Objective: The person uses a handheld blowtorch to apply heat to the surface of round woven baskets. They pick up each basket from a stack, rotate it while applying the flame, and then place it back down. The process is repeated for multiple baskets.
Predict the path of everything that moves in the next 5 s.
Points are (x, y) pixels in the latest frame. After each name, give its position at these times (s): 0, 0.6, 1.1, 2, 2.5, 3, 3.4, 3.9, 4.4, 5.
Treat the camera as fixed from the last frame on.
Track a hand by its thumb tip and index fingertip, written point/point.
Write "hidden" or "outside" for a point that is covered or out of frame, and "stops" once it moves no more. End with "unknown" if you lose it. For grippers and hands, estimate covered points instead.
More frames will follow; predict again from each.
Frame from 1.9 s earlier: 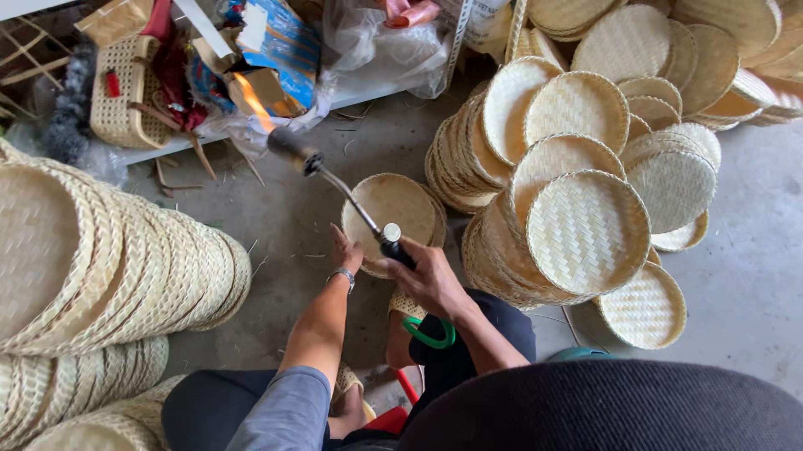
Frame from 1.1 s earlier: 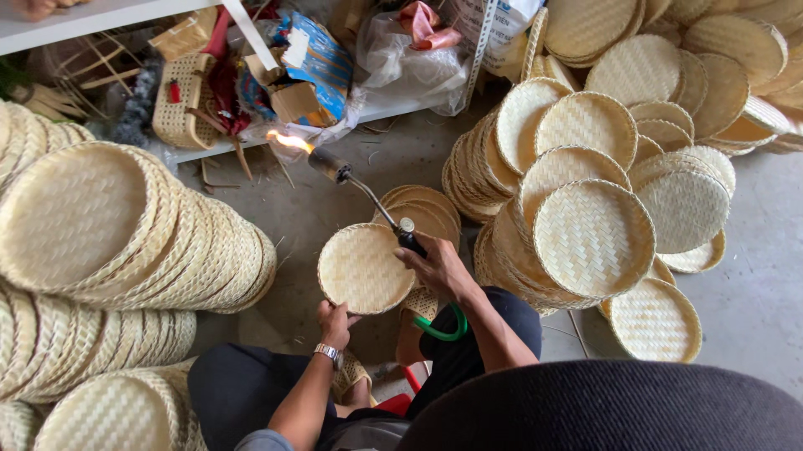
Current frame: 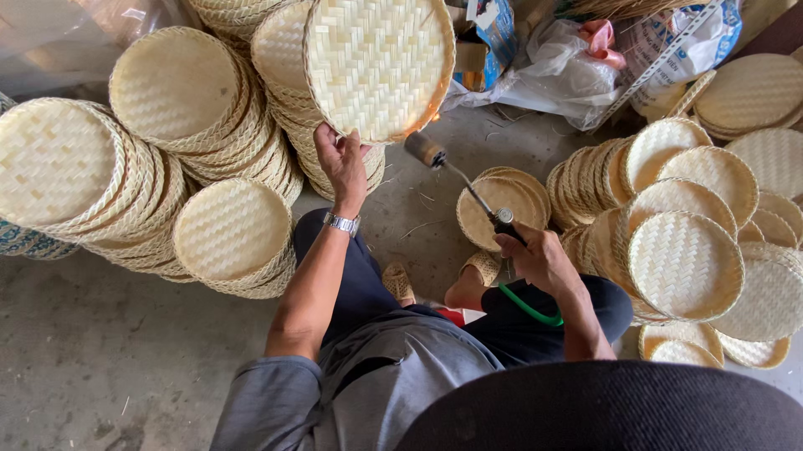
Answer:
gas blowtorch with green hose: (474, 193) (487, 170) (501, 158) (515, 143) (513, 140) (494, 136) (501, 143) (483, 150) (490, 200) (480, 171)
round woven bamboo basket: (379, 65) (358, 72) (371, 89) (393, 113) (398, 127) (400, 140) (400, 149) (400, 149) (392, 131) (398, 153)
left hand: (354, 131)/(337, 118) (333, 140)/(318, 125) (331, 141)/(319, 128) (343, 153)/(331, 135) (348, 157)/(338, 139) (355, 160)/(347, 139) (354, 157)/(348, 133) (357, 158)/(350, 136) (365, 171)/(358, 157) (363, 181)/(355, 166)
right hand: (501, 238)/(500, 238) (506, 212)/(513, 226) (519, 200)/(522, 214) (532, 189)/(532, 209) (526, 182)/(527, 204) (513, 183)/(515, 203) (514, 184)/(517, 205) (501, 196)/(504, 216) (505, 242)/(504, 261) (497, 220)/(497, 237)

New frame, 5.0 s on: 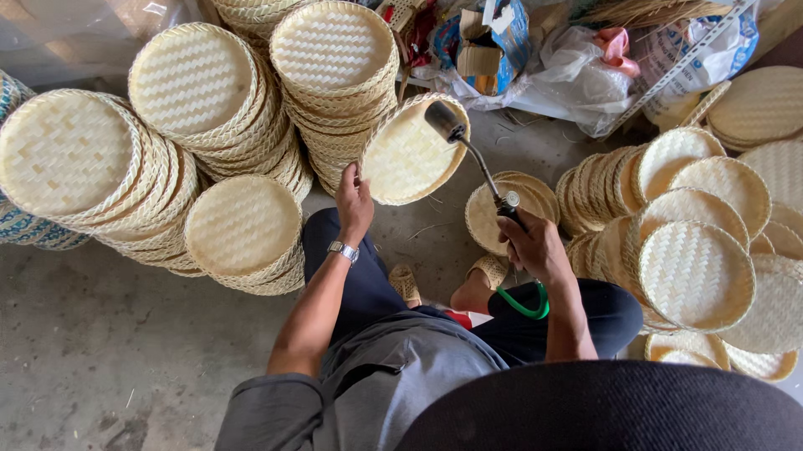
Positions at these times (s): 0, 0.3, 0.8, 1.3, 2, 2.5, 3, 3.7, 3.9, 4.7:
gas blowtorch with green hose: (486, 172) (502, 191) (541, 146) (546, 142) (488, 182) (473, 202) (486, 179) (500, 164) (511, 150) (524, 187)
round woven bamboo basket: (414, 149) (402, 150) (441, 157) (466, 208) (437, 151) (387, 86) (383, 89) (390, 106) (397, 114) (408, 115)
left hand: (367, 180)/(359, 165) (358, 183)/(347, 168) (410, 212)/(407, 200) (409, 189)/(386, 155) (391, 168)/(390, 157) (354, 142)/(348, 132) (352, 149)/(345, 147) (350, 157)/(347, 147) (354, 160)/(352, 150) (362, 158)/(363, 147)
right hand: (502, 219)/(501, 236) (515, 230)/(512, 250) (501, 198)/(508, 207) (525, 205)/(533, 204) (513, 223)/(511, 239) (497, 238)/(499, 248) (502, 213)/(503, 230) (520, 199)/(525, 222) (528, 190)/(528, 212) (539, 221)/(534, 249)

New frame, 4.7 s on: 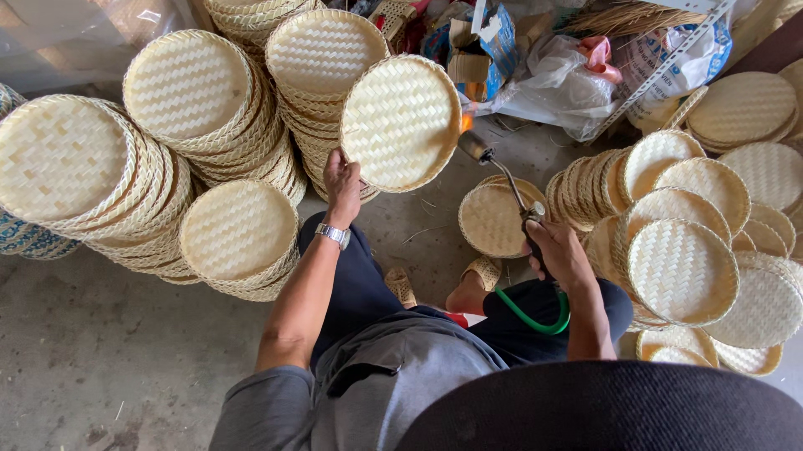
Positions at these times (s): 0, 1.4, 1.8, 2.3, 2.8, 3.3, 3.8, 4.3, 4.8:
gas blowtorch with green hose: (514, 188) (539, 198) (497, 188) (494, 189) (480, 184) (485, 203) (512, 153) (492, 205) (527, 167)
round woven bamboo basket: (400, 123) (434, 184) (423, 159) (411, 163) (421, 153) (405, 114) (402, 135) (383, 99) (381, 111)
left hand: (357, 165)/(357, 155) (427, 181)/(416, 184) (387, 151)/(390, 167) (365, 154)/(369, 157) (372, 159)/(373, 161) (350, 138)/(353, 135) (337, 147)/(342, 139) (318, 137)/(329, 127) (310, 134)/(319, 123)
right hand: (530, 220)/(526, 248) (548, 238)/(537, 249) (518, 226)/(513, 248) (516, 227)/(511, 250) (501, 225)/(499, 248) (507, 234)/(508, 257) (536, 189)/(536, 216) (524, 237)/(525, 261) (553, 205)/(548, 232)

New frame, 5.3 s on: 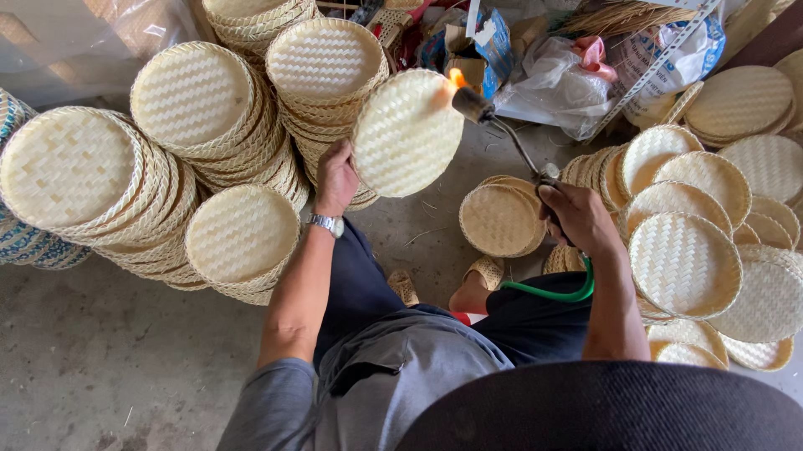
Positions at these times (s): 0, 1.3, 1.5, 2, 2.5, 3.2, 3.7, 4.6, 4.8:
gas blowtorch with green hose: (522, 150) (529, 152) (516, 153) (516, 157) (555, 148) (517, 147) (491, 157) (475, 165) (478, 163)
round woven bamboo basket: (406, 133) (221, 174) (223, 211) (224, 222) (230, 236) stops
round woven bamboo basket: (497, 220) (497, 220) (497, 220) (497, 220) (497, 220) (488, 230) (461, 228) (354, 71) (352, 70)
left hand: (345, 143)/(349, 143) (252, 224)/(250, 214) (260, 254)/(264, 244) (260, 268)/(262, 253) (404, 238)/(406, 215) (470, 243)/(458, 245) (442, 249)/(439, 249) (345, 134)/(345, 142) (345, 134)/(343, 142)
right hand: (545, 189)/(542, 215) (537, 194)/(530, 216) (529, 197)/(524, 215) (529, 202)/(524, 220) (555, 187)/(552, 205) (517, 188)/(520, 200) (500, 198)/(502, 214) (492, 213)/(497, 230) (495, 207)/(501, 224)

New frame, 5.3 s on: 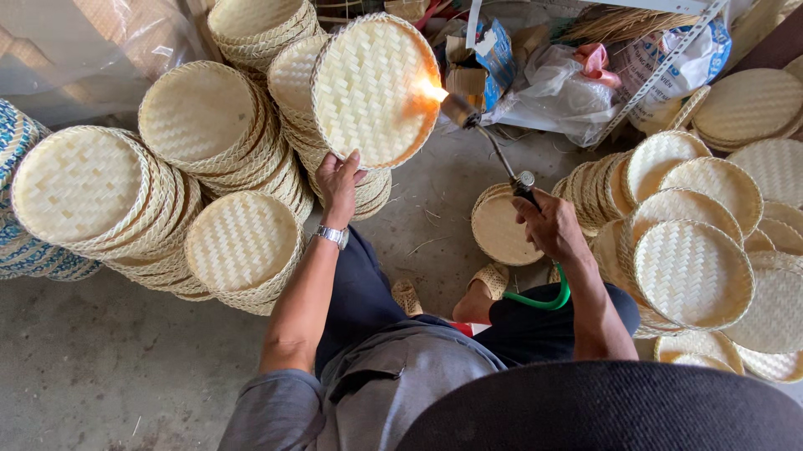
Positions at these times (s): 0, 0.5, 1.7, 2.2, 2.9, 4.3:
gas blowtorch with green hose: (501, 154) (515, 156) (510, 159) (471, 164) (492, 162) (492, 197)
round woven bamboo basket: (375, 91) (389, 107) (420, 135) (431, 136) (417, 149) (444, 184)
left hand: (355, 152)/(355, 150) (356, 156)/(355, 155) (383, 169)/(382, 172) (396, 174)/(396, 173) (391, 201)/(393, 198) (393, 206)/(394, 200)
right hand: (518, 198)/(522, 217) (533, 195)/(537, 217) (527, 200)/(529, 221) (500, 213)/(503, 230) (503, 210)/(505, 222) (513, 238)/(520, 243)

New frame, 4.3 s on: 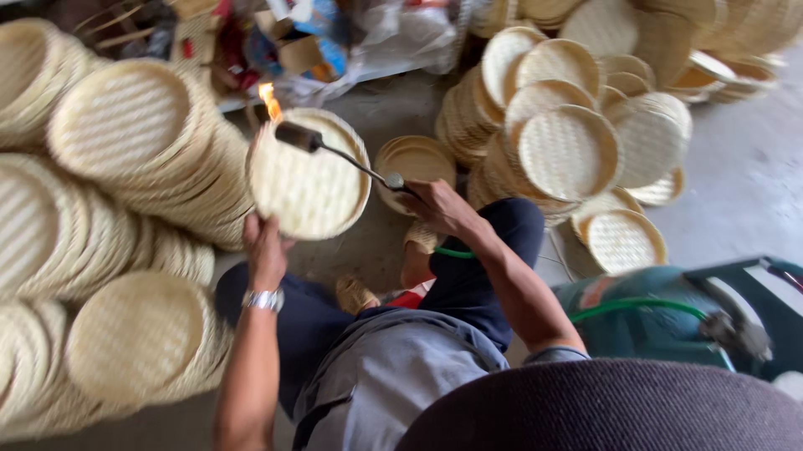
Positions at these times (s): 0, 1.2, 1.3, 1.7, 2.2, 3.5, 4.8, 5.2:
gas blowtorch with green hose: (360, 167) (352, 154) (354, 147) (358, 181) (356, 127) (377, 168) (328, 169) (332, 197)
round woven bamboo basket: (309, 174) (217, 134) (220, 134) (218, 139) (252, 153) (298, 173) (270, 139) (215, 121)
left hand: (274, 217)/(273, 210) (209, 201)/(205, 204) (207, 204)/(204, 204) (197, 205)/(191, 207) (207, 202)/(207, 202) (271, 165)/(275, 185) (228, 180)/(233, 174) (179, 183)/(180, 173)
right hand: (398, 197)/(407, 197) (385, 184)/(398, 193) (388, 177)/(403, 193) (390, 196)/(407, 213) (393, 158)/(404, 182) (416, 198)/(425, 218) (374, 201)/(385, 223) (377, 218)/(392, 234)

